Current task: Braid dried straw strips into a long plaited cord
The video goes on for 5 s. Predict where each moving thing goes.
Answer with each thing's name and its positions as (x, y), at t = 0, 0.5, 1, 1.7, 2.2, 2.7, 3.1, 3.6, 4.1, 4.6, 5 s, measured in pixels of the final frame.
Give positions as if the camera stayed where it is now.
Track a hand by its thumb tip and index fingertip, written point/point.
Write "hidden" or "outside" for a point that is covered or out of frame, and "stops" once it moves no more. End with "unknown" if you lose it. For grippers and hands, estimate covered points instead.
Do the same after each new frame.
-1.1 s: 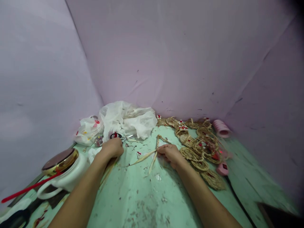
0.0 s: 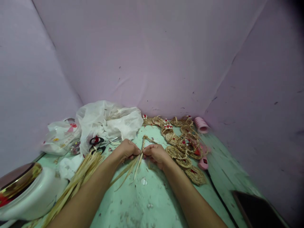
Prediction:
dried straw strip: (124, 171) (139, 188) (142, 191) (163, 182) (162, 175) (167, 185) (164, 186) (158, 187) (157, 183) stops
right hand: (143, 151)/(143, 152) (144, 152)/(144, 152) (144, 150)/(146, 151) (145, 153)/(147, 154) (147, 154)/(145, 155) (149, 157)/(148, 158) (145, 153)/(146, 156) (144, 160)/(145, 160) (156, 181)/(161, 173) (157, 182)/(161, 174) (163, 179)/(163, 169)

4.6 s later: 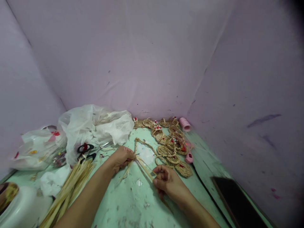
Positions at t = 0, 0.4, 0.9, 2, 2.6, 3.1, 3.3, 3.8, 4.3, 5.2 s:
dried straw strip: (153, 182) (154, 183) (149, 177) (153, 183) (149, 177) (143, 184) (115, 195) (122, 197) (126, 200) (126, 199)
left hand: (138, 156)/(131, 157) (137, 156)/(130, 158) (133, 157)/(130, 157) (136, 158)/(135, 162) (134, 159)/(132, 159) (134, 159)/(130, 158) (134, 158)/(131, 159) (131, 162)/(130, 164) (81, 166)/(83, 166) (110, 146)/(111, 147)
right hand: (152, 181)/(155, 173) (157, 177)/(157, 168) (135, 157)/(135, 158) (137, 158)/(139, 158) (139, 157)/(139, 160) (135, 163)/(137, 167) (138, 153)/(137, 156) (135, 158)/(137, 158) stops

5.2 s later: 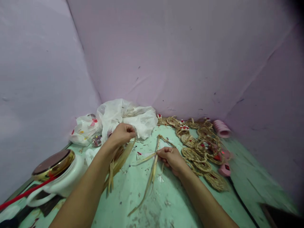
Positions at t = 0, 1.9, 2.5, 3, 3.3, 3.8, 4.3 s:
dried straw strip: (147, 189) (147, 188) (147, 188) (148, 182) (148, 183) (148, 187) (149, 186)
dried straw strip: (121, 161) (104, 165) (105, 185) (123, 179) (125, 175) (129, 172) (129, 175)
left hand: (136, 137)/(136, 138) (104, 120)/(105, 122) (131, 155)/(131, 157) (149, 155)/(148, 160) (151, 156)/(150, 160) (122, 176)/(123, 181) (137, 155)/(135, 161)

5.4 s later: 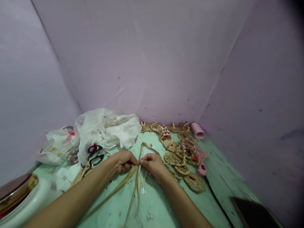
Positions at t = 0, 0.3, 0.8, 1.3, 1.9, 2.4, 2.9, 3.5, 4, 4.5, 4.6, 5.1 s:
dried straw strip: (132, 198) (128, 201) (126, 199) (125, 196) (125, 202) (127, 204) (128, 201) (129, 202) (133, 202) (133, 203) (133, 202) (131, 207)
dried straw strip: (114, 191) (127, 196) (137, 200) (141, 196) (140, 203) (140, 205) (150, 201) (157, 205) (160, 209) (156, 203) (156, 202) (158, 196)
left hand: (140, 163)/(132, 163) (140, 163)/(135, 166) (140, 163)/(136, 164) (144, 164)/(139, 166) (140, 163)/(138, 166) (142, 165)/(140, 166) (142, 163)/(141, 166) (140, 166)/(137, 166) (140, 165)/(136, 166) (139, 164)/(138, 165) (139, 164)/(137, 165) (140, 166)/(137, 167)
right hand: (140, 161)/(143, 162) (140, 162)/(141, 164) (139, 161)/(141, 163) (140, 159)/(141, 164) (141, 165)/(142, 163) (141, 162)/(144, 165) (142, 165)/(144, 163) (146, 166)/(146, 170) (140, 176)/(139, 181) (139, 162)/(138, 165) (140, 165)/(141, 169) (152, 195)/(159, 198)

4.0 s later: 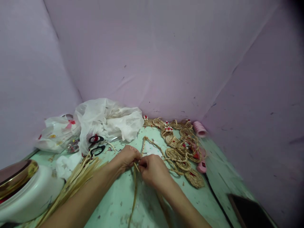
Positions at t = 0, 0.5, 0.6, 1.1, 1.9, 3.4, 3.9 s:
dried straw strip: (161, 201) (158, 195) (158, 194) (160, 189) (159, 191) hidden hidden
left hand: (142, 159)/(139, 159) (141, 157)/(140, 158) (142, 157)/(140, 158) (143, 159)/(140, 160) (144, 159)/(140, 160) (143, 169)/(143, 171) (140, 160)/(140, 163)
right hand: (142, 169)/(141, 173) (142, 155)/(141, 158) (143, 158)/(143, 162) (155, 187)/(161, 190) (160, 192)/(163, 194) (140, 157)/(142, 159) (142, 161)/(141, 163)

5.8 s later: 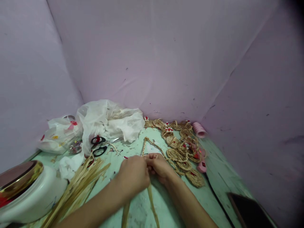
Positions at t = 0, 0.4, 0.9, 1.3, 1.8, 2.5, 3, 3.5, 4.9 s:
left hand: (145, 166)/(143, 170) (144, 162)/(142, 166) (143, 164)/(140, 165) (142, 163)/(139, 163) (140, 164)/(138, 167) (141, 158)/(141, 163) (142, 166)/(139, 166) (143, 163)/(137, 165) (144, 167)/(142, 170)
right hand: (143, 162)/(144, 164) (143, 163)/(143, 165) (149, 164)/(147, 166) (143, 168)/(144, 171) (143, 163)/(145, 165) (144, 165)/(143, 165) (147, 167)/(147, 170) (145, 159)/(144, 163) (144, 169)/(145, 165)

